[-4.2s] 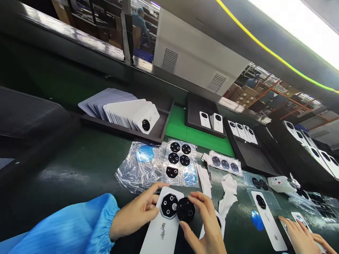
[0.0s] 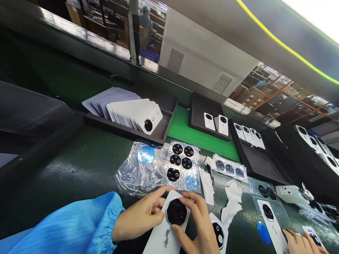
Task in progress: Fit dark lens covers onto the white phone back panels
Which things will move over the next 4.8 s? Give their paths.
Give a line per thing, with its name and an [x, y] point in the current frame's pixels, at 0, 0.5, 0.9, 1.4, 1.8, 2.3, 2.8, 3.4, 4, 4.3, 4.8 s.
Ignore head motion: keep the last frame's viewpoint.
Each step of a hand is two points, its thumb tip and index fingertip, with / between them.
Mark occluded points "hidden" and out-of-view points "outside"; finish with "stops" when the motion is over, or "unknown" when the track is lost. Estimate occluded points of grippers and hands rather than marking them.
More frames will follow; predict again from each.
white phone back panel: [167, 230] [166, 230] [167, 230] [167, 229] [166, 229] [166, 229] [163, 231] [157, 232] [155, 233] stops
dark round lens cover: [176, 212] [176, 211] [176, 211] [177, 211] [175, 210] [175, 210] [174, 211] [170, 211] stops
left hand: [167, 219]/[177, 194] [167, 219]/[178, 193] [167, 218]/[178, 193] [168, 217]/[178, 192] [167, 218]/[178, 192] [167, 216]/[177, 191] [168, 202]/[174, 188] [167, 202]/[172, 187] [165, 204]/[170, 186] [166, 201]/[171, 183] [168, 198]/[171, 184]
right hand: [177, 219]/[179, 200] [177, 219]/[179, 200] [177, 218]/[178, 200] [178, 217]/[180, 199] [176, 218]/[178, 199] [177, 220]/[177, 200] [175, 220]/[176, 201] [163, 221]/[174, 204] [161, 225]/[174, 204] [161, 222]/[172, 200] [182, 210]/[175, 203]

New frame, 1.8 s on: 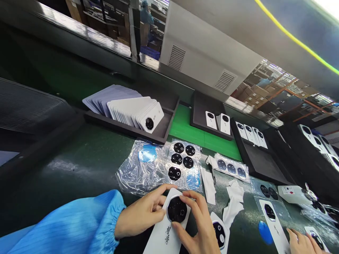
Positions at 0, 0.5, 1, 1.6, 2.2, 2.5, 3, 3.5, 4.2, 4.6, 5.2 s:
white phone back panel: [168, 229] [167, 229] [164, 230] [158, 231] [157, 232] [157, 230] [156, 232] [153, 235] [155, 235] [156, 239] [154, 245]
dark round lens cover: [177, 210] [177, 210] [175, 211] [172, 211] [171, 210] [171, 209] [170, 209] [170, 210] [171, 211] [171, 217] [164, 225]
left hand: [168, 217]/[179, 192] [168, 216]/[178, 190] [170, 201]/[175, 187] [168, 201]/[173, 186] [167, 203]/[171, 185] [167, 201]/[172, 182] [170, 197]/[173, 184] [171, 221]/[174, 182] [167, 213]/[174, 181] [167, 219]/[174, 187] [175, 204]/[173, 209]
right hand: [178, 217]/[179, 198] [178, 219]/[178, 199] [176, 219]/[177, 200] [164, 220]/[176, 203] [162, 224]/[176, 203] [162, 222]/[174, 199] [184, 210]/[177, 202] [184, 213]/[179, 207] [180, 213]/[175, 208] [182, 212]/[185, 233] [177, 210]/[176, 226]

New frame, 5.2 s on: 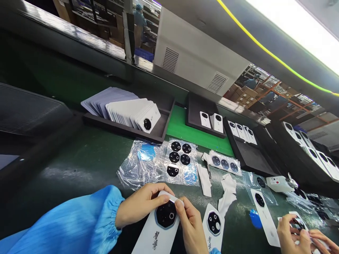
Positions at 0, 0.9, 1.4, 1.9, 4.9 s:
white phone back panel: [158, 231] [160, 234] [162, 230] [163, 228] [152, 119]
dark round lens cover: [166, 214] [160, 213] [166, 207] [172, 202] [149, 125]
left hand: [175, 195]/[173, 201] [164, 201]/[156, 200] [171, 197]/[169, 194] [173, 214]/[174, 192] [183, 174]/[185, 173]
right hand: [177, 200]/[176, 215] [159, 223]/[152, 212] [173, 200]/[163, 197] [175, 204]/[168, 201] [232, 229]/[224, 226]

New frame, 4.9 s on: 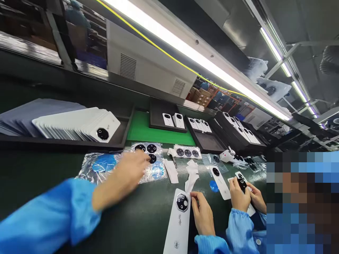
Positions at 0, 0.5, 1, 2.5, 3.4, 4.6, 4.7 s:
white phone back panel: [179, 223] [177, 225] [146, 215] [113, 211] [127, 174] stops
dark round lens cover: [139, 170] [139, 170] [139, 170] [139, 169] [148, 167] stops
left hand: [143, 167]/[146, 166] [166, 248]/[181, 242] [129, 239]/[136, 203] [120, 193]/[116, 173] [134, 161]/[129, 146] stops
right hand: [191, 196]/[188, 197] [189, 198]/[186, 201] [160, 185]/[157, 183] [141, 173]/[135, 162] [149, 172]/[145, 161] stops

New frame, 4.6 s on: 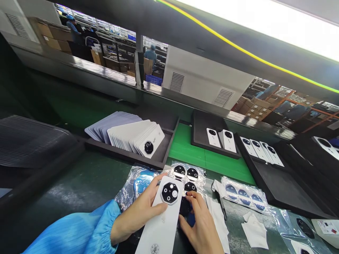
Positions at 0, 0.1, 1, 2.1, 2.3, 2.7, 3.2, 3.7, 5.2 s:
white phone back panel: [162, 219] [161, 219] [162, 219] [161, 219] [160, 226] outside outside outside outside
dark round lens cover: [185, 206] [185, 206] [185, 206] [185, 206] [189, 206] [165, 238] [161, 238] [162, 238] [161, 244]
left hand: [174, 205]/[168, 174] [174, 205]/[168, 174] [172, 205]/[167, 174] [173, 205]/[168, 173] [171, 211]/[169, 177] outside/[165, 205] outside/[164, 207] outside/[164, 207] [159, 230]/[163, 208]
right hand: [185, 214]/[182, 198] [185, 214]/[182, 198] [185, 213]/[182, 197] [185, 214]/[181, 198] [191, 210]/[190, 197] [171, 244]/[171, 221] [167, 242]/[165, 223] [167, 242]/[165, 224] [163, 242]/[162, 227]

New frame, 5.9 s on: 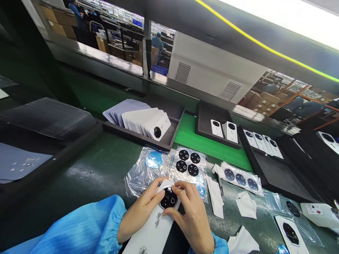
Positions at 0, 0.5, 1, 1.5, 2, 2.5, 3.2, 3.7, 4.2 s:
white phone back panel: [155, 222] [155, 216] [153, 219] [153, 218] [153, 223] [150, 230] [152, 233] [158, 220] [160, 213]
dark round lens cover: [168, 198] [168, 193] [165, 195] [165, 194] [166, 199] [161, 208] [162, 211] [170, 196] [170, 189]
left hand: [164, 189]/[167, 178] [166, 183]/[166, 173] [173, 198]/[167, 179] [171, 202]/[167, 177] [174, 207]/[170, 181] [171, 193]/[161, 198] [169, 189]/[163, 199] [174, 194]/[170, 191] [172, 196]/[172, 187]
right hand: [162, 206]/[170, 189] [182, 187]/[174, 188] [181, 190]/[176, 193] [181, 190]/[176, 193] [176, 193]/[175, 203] [170, 200]/[173, 211] [169, 197]/[172, 209] [180, 192]/[174, 197] [173, 195]/[169, 190]

